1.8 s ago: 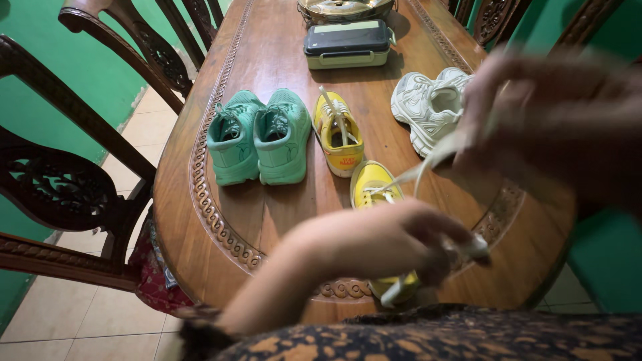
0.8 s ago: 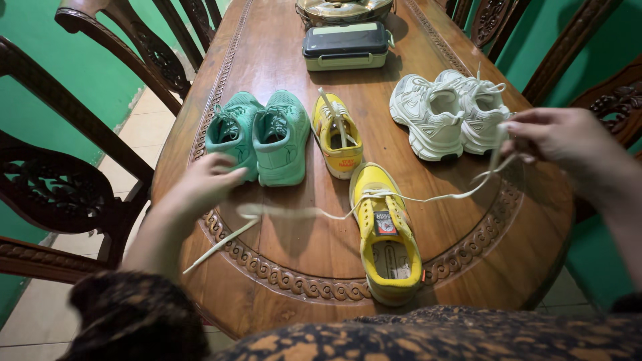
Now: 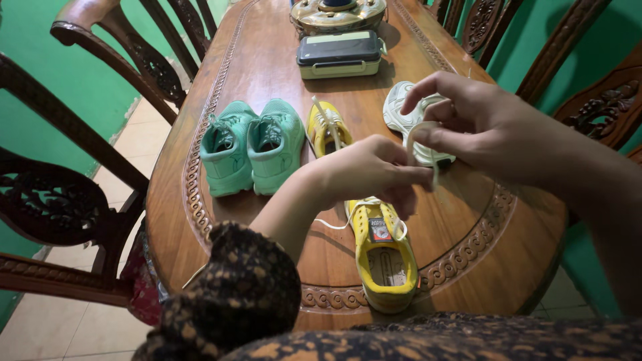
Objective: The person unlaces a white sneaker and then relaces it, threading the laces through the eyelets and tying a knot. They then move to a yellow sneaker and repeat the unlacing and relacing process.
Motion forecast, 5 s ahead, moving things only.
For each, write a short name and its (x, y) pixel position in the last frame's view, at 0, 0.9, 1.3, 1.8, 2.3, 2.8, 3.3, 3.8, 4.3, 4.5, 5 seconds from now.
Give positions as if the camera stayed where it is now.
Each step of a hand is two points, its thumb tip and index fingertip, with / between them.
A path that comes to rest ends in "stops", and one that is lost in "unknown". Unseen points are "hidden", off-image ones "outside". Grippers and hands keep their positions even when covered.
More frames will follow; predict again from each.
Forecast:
yellow sneaker: (382, 244) (382, 244) (383, 231) (385, 147) (375, 153) (376, 180) stops
yellow sneaker: (329, 130) (329, 130) (332, 134) (327, 158) (341, 204) (357, 237) (350, 243) (357, 248) stops
white shoelace: (373, 205) (383, 220) (374, 214) (373, 131) (367, 136) (370, 159) stops
white shoelace: (327, 120) (327, 120) (327, 120) (322, 135) (333, 179) (346, 224) (339, 249) (350, 245) (351, 228) stops
left hand: (428, 175)/(425, 186) (385, 207)/(396, 206) (336, 180)/(343, 154) (327, 189)/(333, 182) (368, 259)/(360, 257) (348, 236)/(335, 220) (351, 226)/(352, 216) (346, 221)/(358, 214) (354, 215)/(347, 211) (352, 217)/(341, 218) (333, 208)/(329, 204)
right hand: (425, 139)/(412, 118) (447, 235)/(447, 236) (406, 228)/(407, 222) (410, 141)/(414, 140) (389, 153)/(397, 133) (363, 163)/(364, 172) (363, 209)/(362, 207) (367, 221)/(369, 215) (363, 219)/(370, 218) (367, 217)/(369, 215) (380, 211)/(385, 213)

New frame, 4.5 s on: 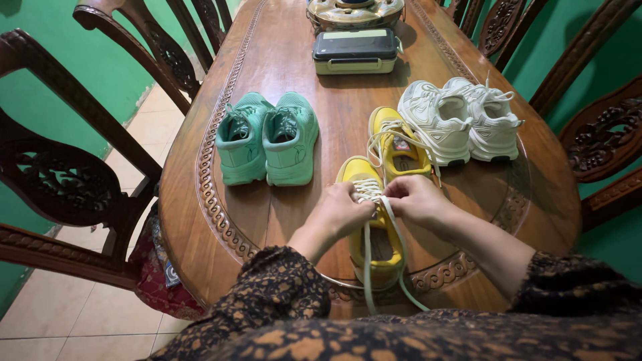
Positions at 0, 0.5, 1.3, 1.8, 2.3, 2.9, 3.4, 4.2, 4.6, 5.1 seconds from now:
white shoelace: (369, 196) (370, 195) (370, 191) (368, 192) (363, 198) (373, 205) (377, 204) (376, 207) (376, 201) (373, 200)
left hand: (364, 201)/(352, 202) (346, 192)/(342, 187) (336, 157)/(324, 166) (291, 162)/(283, 178) (298, 231)/(316, 232) (360, 207)/(357, 206) (371, 214)/(359, 196) (350, 190)/(349, 188) (317, 188)/(323, 175) (308, 162)/(308, 165)
right hand: (378, 203)/(379, 201) (391, 197)/(395, 200) (395, 169)/(401, 187) (429, 177)/(441, 181) (488, 210)/(494, 222) (377, 209)/(376, 207) (381, 196)/(382, 195) (392, 216)/(395, 222) (422, 181)/(419, 187) (447, 157)/(437, 167)

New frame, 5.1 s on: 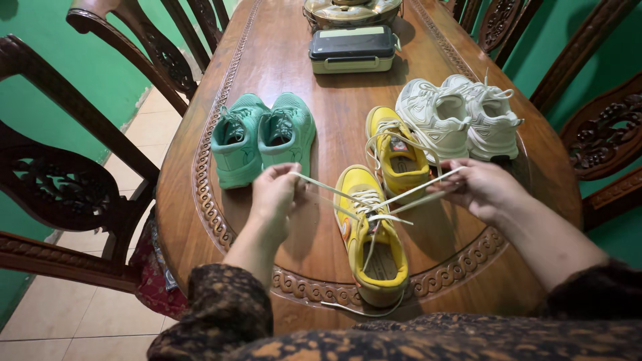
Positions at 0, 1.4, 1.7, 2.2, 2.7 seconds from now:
white shoelace: (368, 206) (384, 208) (380, 205) (371, 206) (363, 200)
left hand: (304, 165)/(304, 168) (376, 216)/(377, 212) (378, 215)/(367, 216) (348, 207)/(342, 208) (329, 180)/(327, 185)
right hand: (446, 159)/(436, 169) (381, 189)/(380, 193) (389, 199)/(384, 197) (384, 202)/(383, 200) (405, 184)/(401, 178)

